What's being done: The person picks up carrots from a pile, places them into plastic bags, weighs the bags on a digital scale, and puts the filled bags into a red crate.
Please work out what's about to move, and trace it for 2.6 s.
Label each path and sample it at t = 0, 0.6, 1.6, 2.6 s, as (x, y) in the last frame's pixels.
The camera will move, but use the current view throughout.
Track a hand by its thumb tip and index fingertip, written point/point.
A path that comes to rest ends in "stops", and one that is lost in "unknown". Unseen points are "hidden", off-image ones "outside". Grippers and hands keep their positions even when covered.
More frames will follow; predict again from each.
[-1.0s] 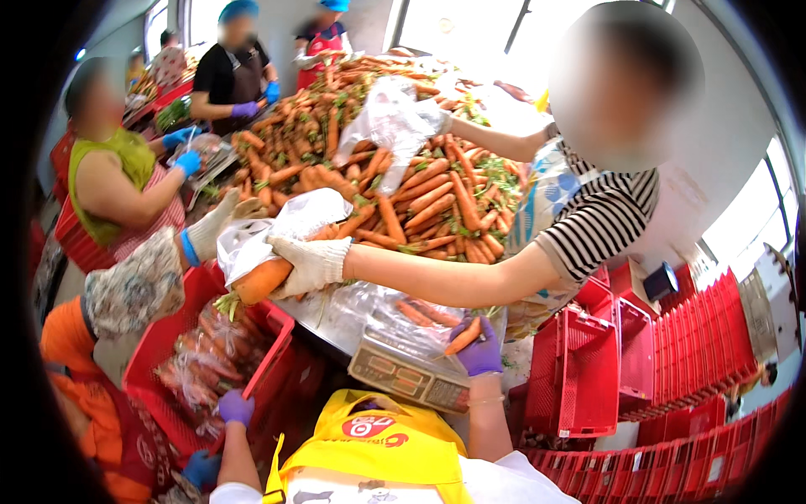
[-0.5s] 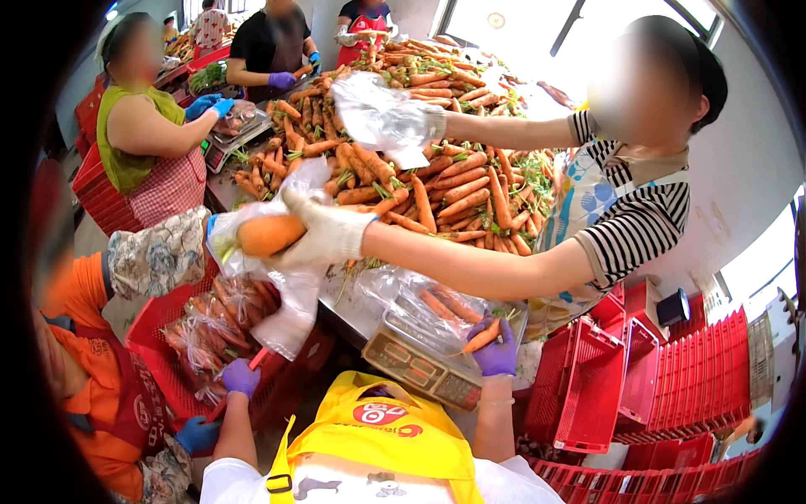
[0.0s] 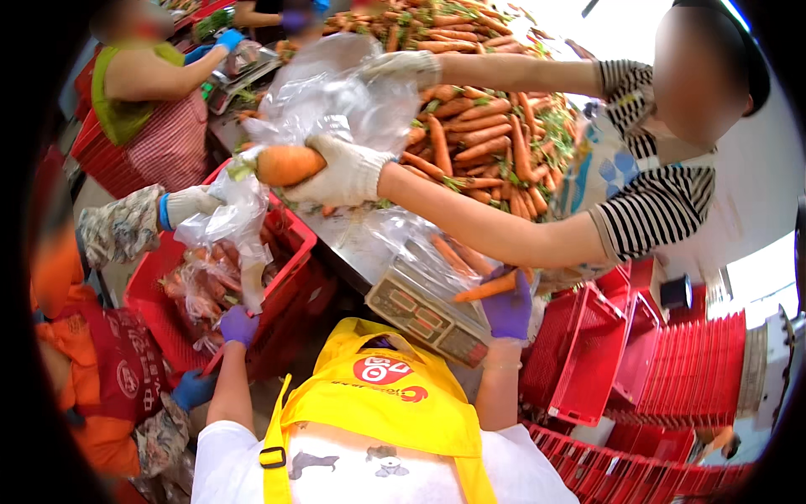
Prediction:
small orange carrot: (487, 289) (492, 287) (477, 275) (474, 270)
right hand: (526, 275)/(515, 266) (522, 273)/(511, 266) (500, 259)/(484, 244) (492, 247)/(473, 233)

